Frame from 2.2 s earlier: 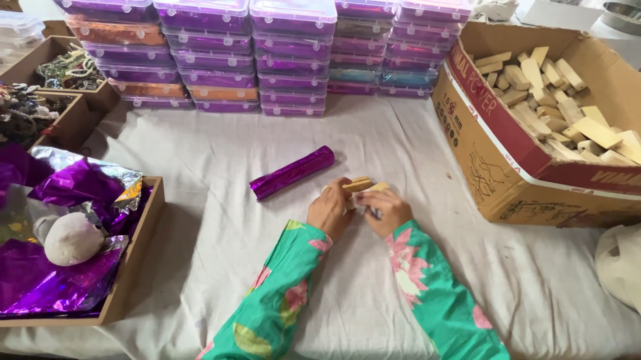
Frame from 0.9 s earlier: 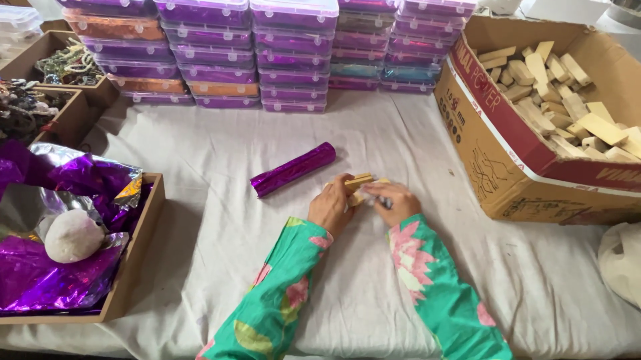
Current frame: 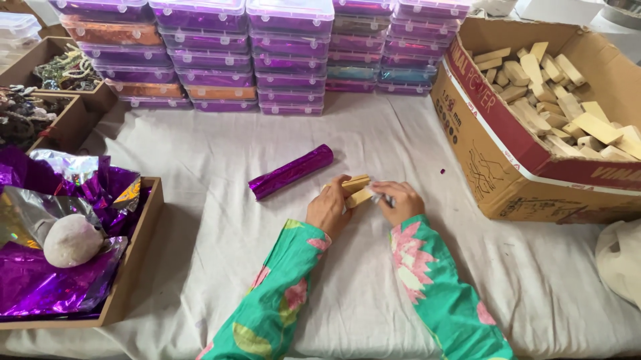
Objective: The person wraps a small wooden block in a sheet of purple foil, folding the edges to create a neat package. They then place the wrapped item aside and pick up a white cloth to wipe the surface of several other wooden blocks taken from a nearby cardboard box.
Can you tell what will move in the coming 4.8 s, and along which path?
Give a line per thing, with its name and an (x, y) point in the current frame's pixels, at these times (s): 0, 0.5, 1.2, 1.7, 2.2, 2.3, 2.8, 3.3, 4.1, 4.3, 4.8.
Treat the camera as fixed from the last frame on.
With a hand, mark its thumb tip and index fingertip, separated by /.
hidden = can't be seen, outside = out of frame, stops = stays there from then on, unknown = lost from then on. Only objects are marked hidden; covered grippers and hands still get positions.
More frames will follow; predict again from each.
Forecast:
small white cloth: (377, 194) (382, 190) (364, 200) (377, 193) (382, 190) (381, 190) (374, 191) (371, 198) (369, 199) (378, 191) (395, 192)
left hand: (350, 207)/(347, 178) (352, 206)/(348, 178) (354, 207)/(349, 179) (352, 207)/(348, 179) (350, 205)/(348, 180) (350, 203)/(350, 182) (360, 217)/(354, 184) (354, 212)/(349, 180) stops
right hand: (383, 196)/(376, 186) (387, 194)/(379, 181) (374, 201)/(365, 191) (385, 195)/(377, 183) (387, 195)/(378, 182) (386, 195)/(377, 184) (380, 196)/(371, 181) (381, 203)/(370, 190) (377, 207)/(364, 193) (388, 196)/(376, 184) (394, 196)/(383, 181)

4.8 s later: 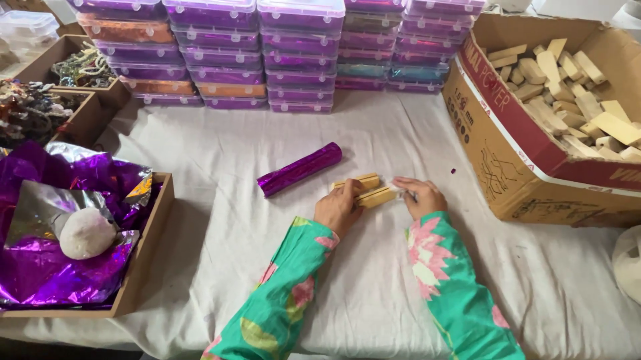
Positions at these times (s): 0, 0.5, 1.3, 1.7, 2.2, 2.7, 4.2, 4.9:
small white cloth: (404, 192) (365, 199) (380, 192) (384, 184) (388, 186) (398, 190) (394, 216) (367, 206)
left hand: (363, 209)/(358, 189) (360, 212)/(354, 182) (363, 208)/(352, 184) (361, 207)/(350, 185) (362, 209)/(352, 181) (362, 207)/(352, 183) (366, 202)/(358, 177) (362, 207)/(352, 202)
right hand: (402, 196)/(391, 182) (380, 205)/(365, 191) (387, 204)/(377, 190) (393, 196)/(384, 182) (394, 197)/(385, 182) (394, 193)/(388, 178) (383, 191)/(377, 192) (374, 205)/(365, 191)

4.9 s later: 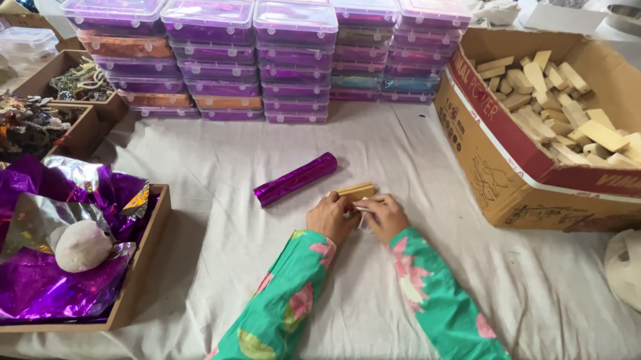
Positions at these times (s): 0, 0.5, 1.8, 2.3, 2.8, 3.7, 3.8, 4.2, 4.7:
small white cloth: (363, 212) (362, 224) (359, 209) (362, 214) (364, 206) (383, 189) (370, 200) (387, 201) (381, 200)
pale wooden block: (359, 205) (363, 206) (365, 204) (371, 204) (371, 199) (365, 201) stops
left hand: (357, 214)/(348, 208) (351, 221)/(351, 205) (360, 222)/(351, 206) (359, 224)/(352, 213) (354, 214)/(347, 203) (353, 209)/(353, 184) stops
right hand: (369, 211)/(360, 197) (366, 217)/(358, 208) (370, 216)/(361, 208) (369, 215)/(362, 209) (374, 213)/(367, 204) (388, 195)/(380, 183) (377, 205)/(371, 191) (388, 203)/(382, 194) (383, 205)/(377, 196)

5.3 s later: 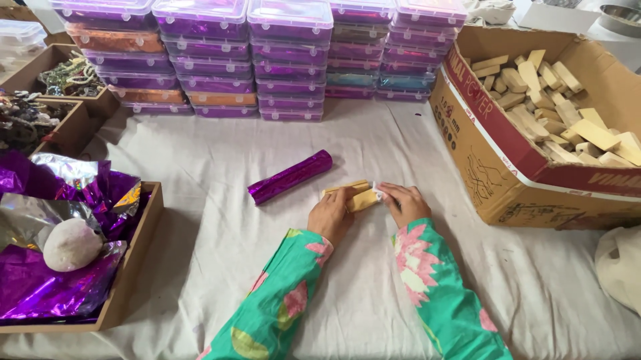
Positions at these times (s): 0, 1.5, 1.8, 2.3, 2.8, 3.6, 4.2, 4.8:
small white cloth: (379, 191) (375, 194) (351, 204) (346, 203) (345, 206) (371, 192) (348, 203) (348, 203)
pale wooden block: (363, 200) (391, 184) stops
pale wooden block: (353, 188) (357, 201) (367, 194) (367, 195) (366, 195) (357, 201) (367, 194) (367, 193)
right hand: (387, 196)/(381, 186) (382, 204)/(372, 188) (363, 217)/(351, 206) (364, 216)/(347, 204) (359, 222)/(346, 209) (383, 201)/(368, 186) (363, 217)/(350, 203) (366, 213)/(353, 200)

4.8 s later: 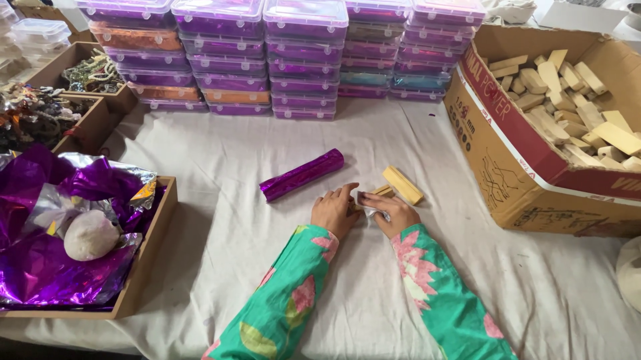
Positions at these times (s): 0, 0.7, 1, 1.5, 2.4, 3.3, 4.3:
small white cloth: (359, 203) (363, 207) (378, 201) (371, 203) (373, 193) (378, 193) (381, 192)
pale wooden block: (378, 193) (377, 195) (369, 202) (370, 197) (364, 199) stops
left hand: (358, 216)/(355, 184) (353, 217)/(348, 199) (357, 216)/(353, 200) (357, 212)/(351, 198) (357, 210)/(356, 185) (359, 211)/(351, 177) (359, 212)/(352, 178)
right hand: (376, 213)/(363, 199) (374, 215)/(358, 203) (386, 210)/(371, 195) (381, 212)/(364, 197) (383, 207)/(370, 189) (389, 205)/(373, 191) (394, 204)/(379, 187)

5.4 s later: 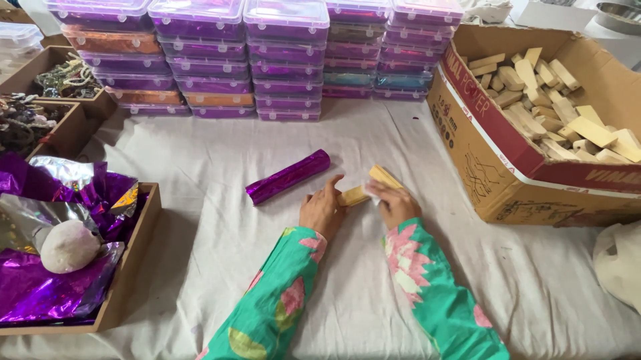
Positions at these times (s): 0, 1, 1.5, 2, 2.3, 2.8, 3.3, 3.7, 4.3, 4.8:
small white cloth: (371, 190) (360, 204) (361, 204) (374, 196) (350, 207) (348, 205) (349, 202) (351, 203) (345, 209) (346, 208)
pale wooden block: (354, 196) (353, 210) (356, 210) (362, 205) (364, 196) stops
left hand: (348, 209)/(341, 176) (350, 211)/(346, 191) (353, 213)/(345, 185) (364, 225)/(348, 187) (348, 217)/(339, 178) (345, 214)/(338, 178) (350, 214)/(337, 197) stops
right hand: (383, 202)/(367, 186) (371, 209)/(356, 197) (369, 207)/(357, 195) (383, 203)/(373, 195) (364, 213)/(351, 207) (361, 215)/(348, 206) (364, 214)/(347, 201) (364, 215)/(347, 201) (358, 219)/(342, 206) (359, 217)/(343, 204)

